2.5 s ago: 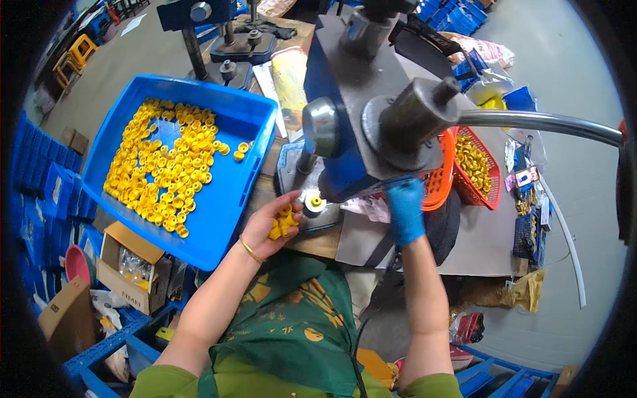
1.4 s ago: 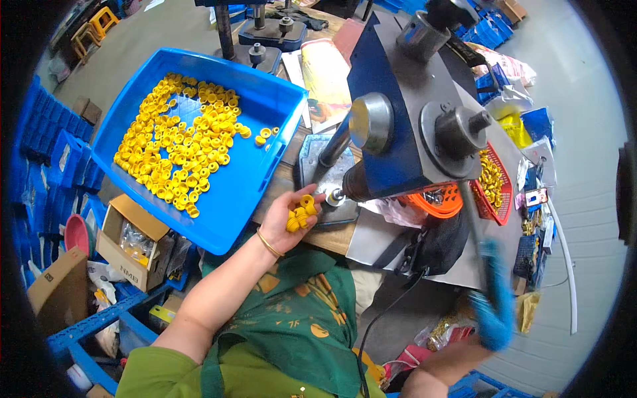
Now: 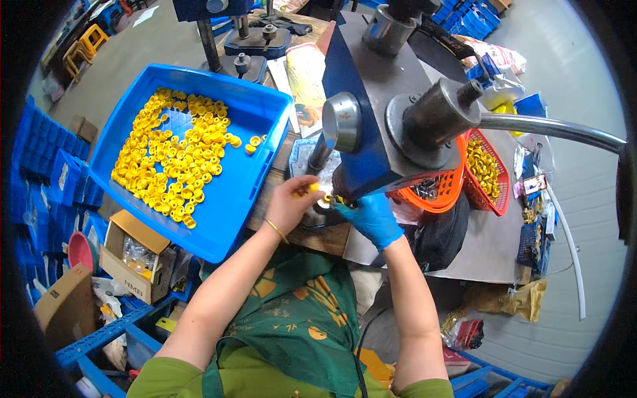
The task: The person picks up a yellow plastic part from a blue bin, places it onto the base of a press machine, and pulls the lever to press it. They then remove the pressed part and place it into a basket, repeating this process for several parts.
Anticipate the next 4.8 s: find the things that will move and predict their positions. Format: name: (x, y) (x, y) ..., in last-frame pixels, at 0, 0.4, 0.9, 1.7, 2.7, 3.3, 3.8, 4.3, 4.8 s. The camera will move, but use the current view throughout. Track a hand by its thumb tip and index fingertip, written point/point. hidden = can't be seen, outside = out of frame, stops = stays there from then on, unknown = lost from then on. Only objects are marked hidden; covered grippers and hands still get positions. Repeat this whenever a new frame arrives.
steel press lever with red knob: (552, 126) (552, 126) (518, 206) (544, 121) (544, 121) (544, 121) (544, 121) (514, 201) (553, 127)
handful of yellow plastic caps: (302, 193) (291, 207) (302, 211) (291, 194) (308, 204) (295, 200) (293, 207) (299, 213) (296, 216)
yellow plastic cap: (339, 199) (331, 195) (332, 196) (326, 200) hidden hidden hidden hidden hidden
yellow plastic cap: hidden hidden hidden (307, 189) (321, 205) (324, 199) hidden hidden hidden
left hand: (321, 198)/(317, 183) (292, 180)/(300, 180) (303, 185)/(312, 186) (310, 196)/(307, 187) (323, 207)/(319, 192) (292, 177)/(296, 182) (293, 182)/(299, 183) (303, 188)/(310, 185) (309, 192)/(310, 184)
right hand: (338, 204)/(343, 189) (326, 205)/(335, 189) (542, 245)/(544, 219) (324, 205)/(331, 198) (479, 170)/(485, 158) (400, 167)/(405, 157) (332, 203)/(333, 187) (585, 293)/(592, 239) (431, 173)/(431, 159)

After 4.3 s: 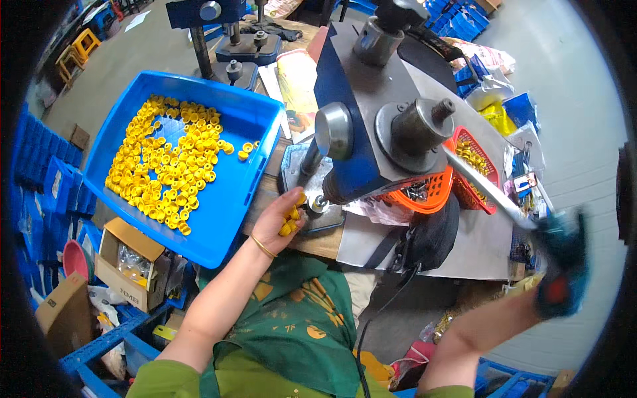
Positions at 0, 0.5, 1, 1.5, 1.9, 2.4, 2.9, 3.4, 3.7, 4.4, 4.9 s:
steel press lever with red knob: (500, 199) (536, 127) (536, 127) (536, 127) (536, 127) (430, 227) (526, 126) stops
handful of yellow plastic caps: (292, 218) (289, 221) (306, 207) (281, 213) (278, 215) (282, 219) (279, 211) (283, 196) (299, 205) (286, 203) (282, 202)
yellow plastic cap: hidden hidden hidden hidden hidden hidden hidden (286, 191) (306, 203) (316, 204) hidden
left hand: (295, 193)/(301, 190) (301, 197)/(301, 189) (319, 208)/(319, 193) (282, 194)/(286, 190) (282, 199)/(281, 190) (287, 197)/(290, 192) (278, 190)/(289, 191) (296, 202)/(296, 192) (312, 210)/(307, 200) (303, 206)/(299, 190) (297, 199)/(297, 194)
right hand: (576, 283)/(580, 231) (419, 175)/(419, 161) (343, 204)/(350, 189) (320, 208)/(323, 188) (437, 144)/(441, 114) (421, 275)/(439, 216) (310, 208)/(315, 199) (454, 152)/(459, 145) (394, 168)/(385, 161) (324, 203)/(329, 198) (329, 205)/(330, 194)

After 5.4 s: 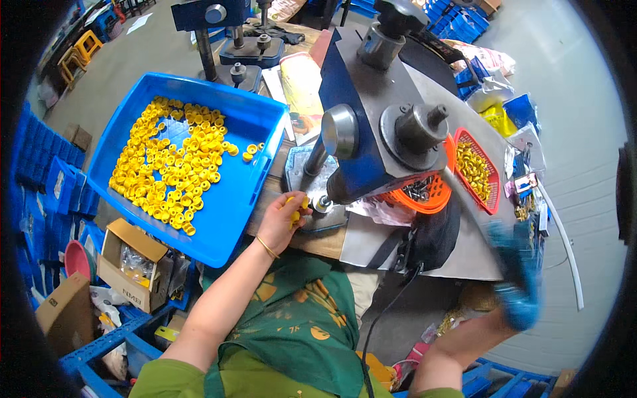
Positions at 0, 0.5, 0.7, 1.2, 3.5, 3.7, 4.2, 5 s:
steel press lever with red knob: (483, 224) (524, 118) stops
handful of yellow plastic caps: (296, 211) (281, 205) (285, 202) (299, 202) (297, 209) (298, 210) (283, 216) (283, 220)
left hand: (300, 197)/(303, 195) (295, 202)/(295, 198) (304, 203)/(303, 198) (316, 205)/(314, 198) (313, 211)/(309, 204) (312, 214)/(308, 204) (292, 204)/(295, 193) (289, 211)/(294, 197)
right hand: (496, 281)/(519, 235) (395, 173)/(395, 167) (320, 211)/(321, 197) (335, 217)/(341, 198) (406, 163)/(404, 156) (386, 146)/(393, 148) (391, 173)/(392, 164) (324, 210)/(324, 197)

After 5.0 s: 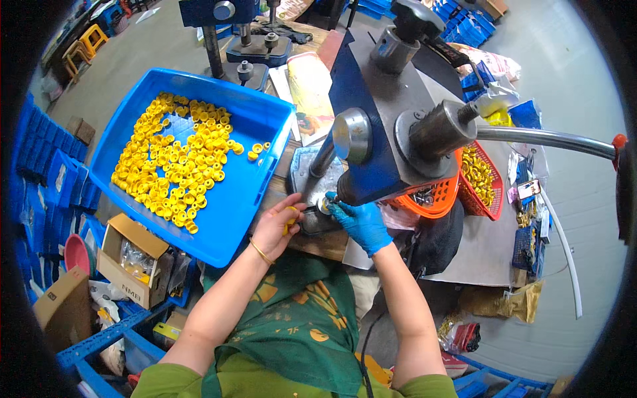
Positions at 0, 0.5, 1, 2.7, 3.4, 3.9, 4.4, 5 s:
steel press lever with red knob: (550, 137) (519, 192) (534, 173) (542, 153) (535, 131) stops
handful of yellow plastic caps: (290, 220) (299, 218) (299, 214) (306, 216) (292, 210) (282, 205) (282, 206) hidden
yellow plastic cap: (328, 203) (328, 203) (328, 203) (328, 203) (328, 203) (447, 161) hidden hidden
left hand: (297, 211)/(301, 197) (307, 206)/(310, 195) (300, 199)/(307, 193) (318, 212)/(322, 196) (307, 205)/(308, 194) (298, 205)/(298, 195) (302, 203)/(299, 190) (324, 203)/(325, 196)
right hand: (331, 212)/(332, 198) (599, 227)/(599, 179) (590, 232)/(584, 205) unknown

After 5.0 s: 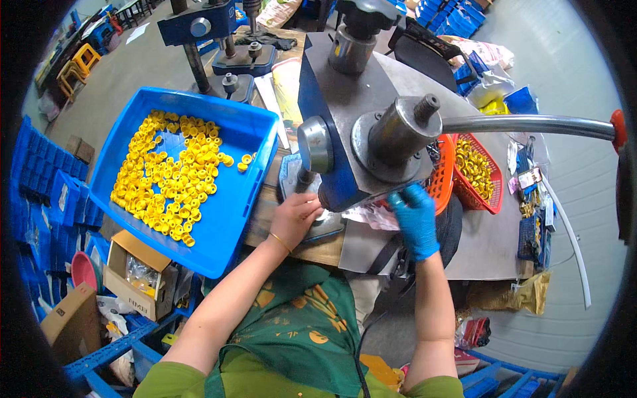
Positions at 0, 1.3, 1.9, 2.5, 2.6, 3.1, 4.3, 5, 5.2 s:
steel press lever with red knob: (532, 123) (503, 195) (530, 114) (530, 114) (530, 114) (530, 114) (467, 242) (502, 94) (502, 94)
handful of yellow plastic caps: hidden (293, 224) (286, 214) (289, 216) (289, 217) (292, 218) (288, 219) (283, 210) (279, 221)
yellow plastic cap: hidden hidden hidden hidden (354, 211) (319, 212) (322, 210) (315, 210) (366, 175)
metal pin with black disc: hidden (313, 211) (313, 211) (341, 211) (345, 211) hidden hidden hidden hidden
left hand: (317, 210)/(317, 202) (298, 202)/(308, 203) (297, 213)/(300, 206) (322, 217)/(318, 203) (323, 218)/(318, 202) (292, 209)/(293, 199) (292, 212)/(299, 200) (287, 211)/(287, 202) (284, 208)/(282, 202)
right hand: (389, 193)/(390, 187) (582, 239)/(584, 181) (397, 179)/(399, 162) (353, 207)/(362, 193) (345, 215)/(355, 199) (322, 211)/(329, 195) (470, 281)/(479, 228) (314, 213)/(317, 197) (367, 181)/(374, 168)

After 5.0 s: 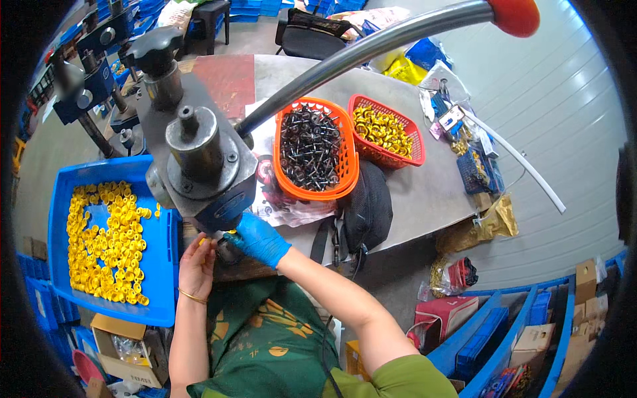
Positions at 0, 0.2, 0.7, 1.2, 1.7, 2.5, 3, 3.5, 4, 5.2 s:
steel press lever with red knob: (373, 45) (373, 45) (373, 45) (373, 45) (373, 45) (428, 117) (427, 97) (424, 54) (424, 54) (432, 127)
handful of yellow plastic caps: (204, 243) (204, 254) (207, 240) (225, 236) (216, 235) (215, 244) (216, 237) (216, 241) (214, 240) (214, 236)
yellow plastic cap: (231, 232) (264, 180) hidden hidden hidden hidden hidden hidden hidden hidden
yellow plastic cap: hidden hidden (211, 237) (233, 229) (237, 230) hidden hidden hidden (235, 230) (238, 227)
metal pin with black disc: hidden hidden (317, 119) (280, 166) (239, 223) (236, 228) (236, 228) (237, 228) hidden hidden
left hand: (207, 242)/(205, 234) (204, 241)/(201, 236) (220, 239)/(214, 230) (241, 234)/(232, 223) (229, 234)/(221, 221) (226, 240)/(224, 234) (219, 235)/(219, 228) (230, 236)/(222, 225) (224, 241)/(214, 229) (224, 233)/(220, 224)
right hand: (231, 234)/(228, 219) (265, 186)/(268, 171) (328, 119)/(327, 116) (316, 129)/(316, 123) (247, 222)/(246, 215) (540, 132)/(506, 95) (491, 142)/(464, 116) (246, 228)/(247, 220) (241, 233)/(238, 215) (456, 174)/(470, 166)

